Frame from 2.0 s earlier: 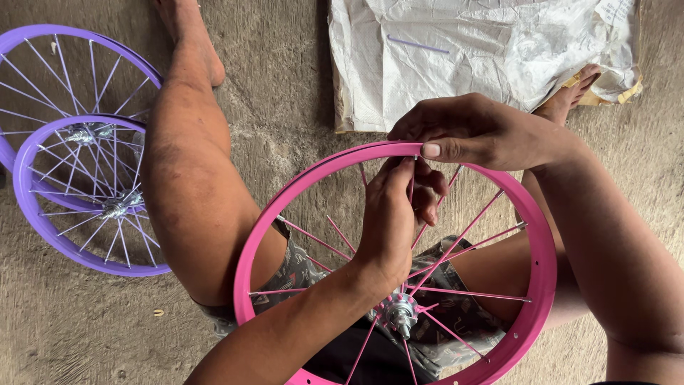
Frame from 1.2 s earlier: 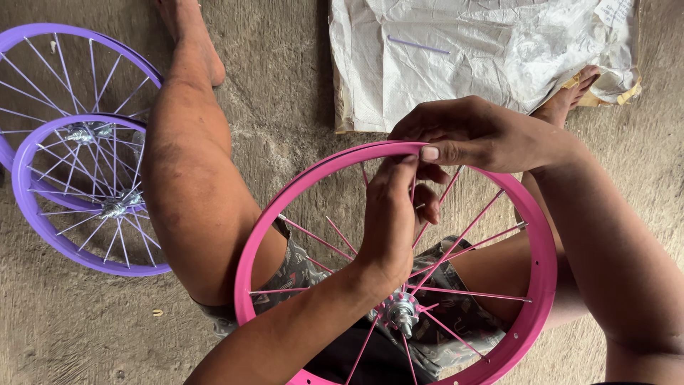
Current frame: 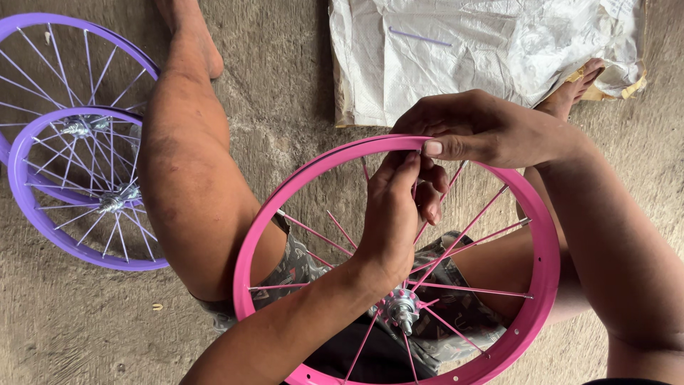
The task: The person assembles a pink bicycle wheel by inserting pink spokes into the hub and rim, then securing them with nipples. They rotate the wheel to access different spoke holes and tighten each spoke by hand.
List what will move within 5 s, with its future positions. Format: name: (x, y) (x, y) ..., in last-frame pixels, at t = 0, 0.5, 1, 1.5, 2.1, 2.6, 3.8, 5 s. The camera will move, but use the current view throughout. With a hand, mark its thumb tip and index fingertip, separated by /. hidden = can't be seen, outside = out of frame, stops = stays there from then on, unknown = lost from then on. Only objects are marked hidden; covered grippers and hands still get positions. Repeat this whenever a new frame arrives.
pink bicycle wheel: (397, 271) (397, 265) (401, 262) (402, 264) (396, 282) (348, 233) (356, 220) (424, 278)
left hand: (415, 147)/(435, 158) (420, 159)/(442, 157) (379, 275)/(384, 262) (391, 257)/(393, 250) (403, 262)/(400, 254) outside (296, 84)/(306, 67) (443, 186)/(462, 202)
right hand: (426, 153)/(395, 134) (432, 155)/(405, 134) (430, 170)/(422, 122) (417, 157)/(396, 124) (492, 200)/(484, 190) (485, 6)/outside outside (487, 82)/(475, 69)

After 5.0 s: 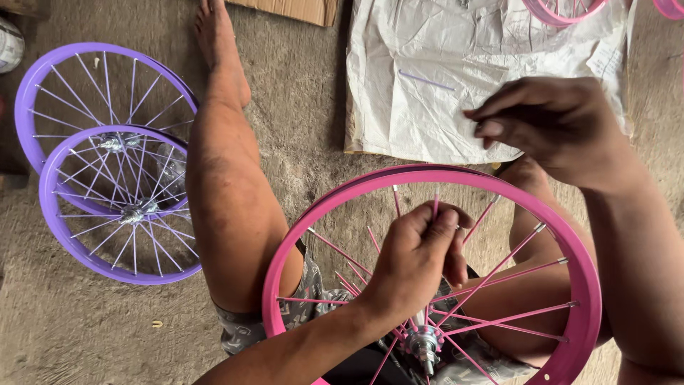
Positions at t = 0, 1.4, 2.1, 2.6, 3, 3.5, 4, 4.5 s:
silver spoke nipple: hidden (449, 172) (447, 168) (444, 177) (443, 184) stops
left hand: (449, 215)/(465, 231) (435, 203)/(453, 212) (432, 200)/(451, 209) (435, 201)/(455, 210) (436, 192)/(459, 198) (440, 181)/(453, 189) (442, 183)/(452, 195) (434, 185)/(446, 199)
right hand: (488, 129)/(478, 118) (460, 183)/(456, 174) (457, 180)/(453, 172) (459, 178)/(454, 172) (462, 181)/(454, 172) (463, 175)/(443, 155) (456, 178)/(439, 168) (455, 182)/(439, 172)

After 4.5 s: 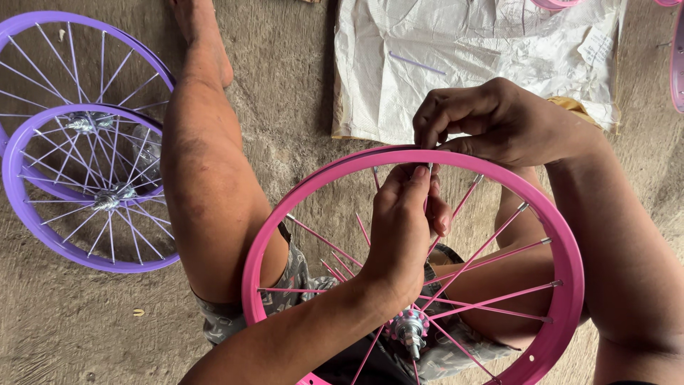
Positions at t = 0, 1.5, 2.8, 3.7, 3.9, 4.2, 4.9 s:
left hand: (423, 169)/(435, 184) (421, 160)/(439, 177) (412, 166)/(434, 170) (408, 170)/(429, 179) (414, 167)/(434, 173) (414, 169)/(435, 178) (412, 170)/(432, 180)
right hand: (445, 165)/(429, 155) (447, 166)/(422, 151) (442, 169)/(417, 157) (437, 169)/(417, 158) (435, 167)/(412, 153) (437, 166)/(411, 153) (441, 167)/(418, 155)

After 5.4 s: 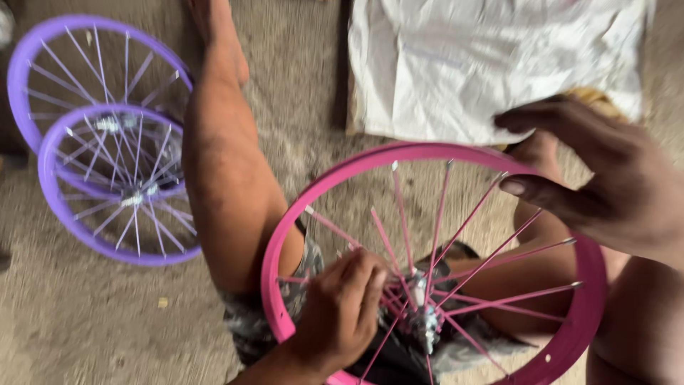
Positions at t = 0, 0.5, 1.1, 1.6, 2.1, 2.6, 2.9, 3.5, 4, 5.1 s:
pink bicycle wheel: (430, 276) (424, 279) (399, 290) (404, 288) (400, 286) (399, 287) (395, 286) (397, 286) (399, 264) (400, 261)
silver spoke nipple: hidden hidden hidden hidden hidden hidden hidden (362, 155) (382, 179) (387, 191)
left hand: (390, 274)/(386, 271) (414, 322)/(406, 315) (403, 310)/(392, 309) (378, 222)/(367, 221) (348, 182)/(348, 172) (351, 190)/(345, 172) (353, 191)/(344, 174) (367, 173)/(369, 141) (381, 172)/(388, 155) (387, 190)/(397, 177)
right hand: (491, 178)/(486, 115) (504, 202)/(490, 162) (494, 208)/(483, 184) (389, 268)/(403, 240) (385, 256)/(379, 197) (383, 252)/(379, 198) (379, 243)/(377, 189) (384, 236)/(387, 193) (402, 248)/(407, 212) (414, 259)/(422, 233)

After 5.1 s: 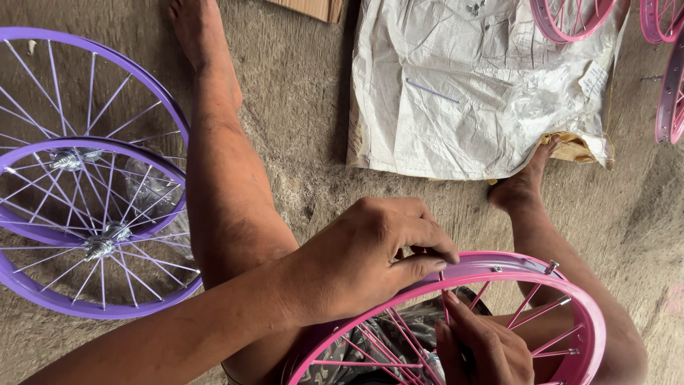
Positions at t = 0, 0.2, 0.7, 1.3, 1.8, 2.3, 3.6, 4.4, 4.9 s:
left hand: (442, 272)/(450, 257) (438, 271)/(450, 258) (455, 266)/(458, 235) (455, 268)/(436, 247) (457, 276)/(441, 254) (442, 265)/(451, 249) (449, 266)/(486, 223) (466, 280)/(477, 224) (455, 273)/(448, 256)

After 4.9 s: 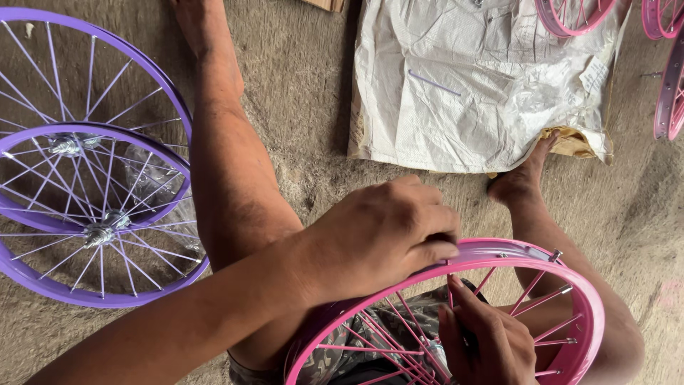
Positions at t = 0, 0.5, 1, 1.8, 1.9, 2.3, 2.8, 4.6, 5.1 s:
pink bicycle wheel: (446, 332) (446, 333) (446, 335) (445, 336) (446, 337) (445, 336) (452, 340) (336, 260) (323, 276)
left hand: (456, 260)/(450, 244) (451, 260)/(451, 243) (449, 261)/(452, 244) (450, 264)/(454, 249) (454, 265)/(455, 249) (455, 263)/(462, 246) (444, 267)/(441, 252) (227, 5)/outside outside
right hand: (443, 307)/(458, 282) (442, 304)/(457, 282) (442, 303)/(458, 281) (443, 303)/(460, 280) (443, 303)/(459, 278) (444, 303)/(460, 276) (505, 318)/(514, 277) unknown

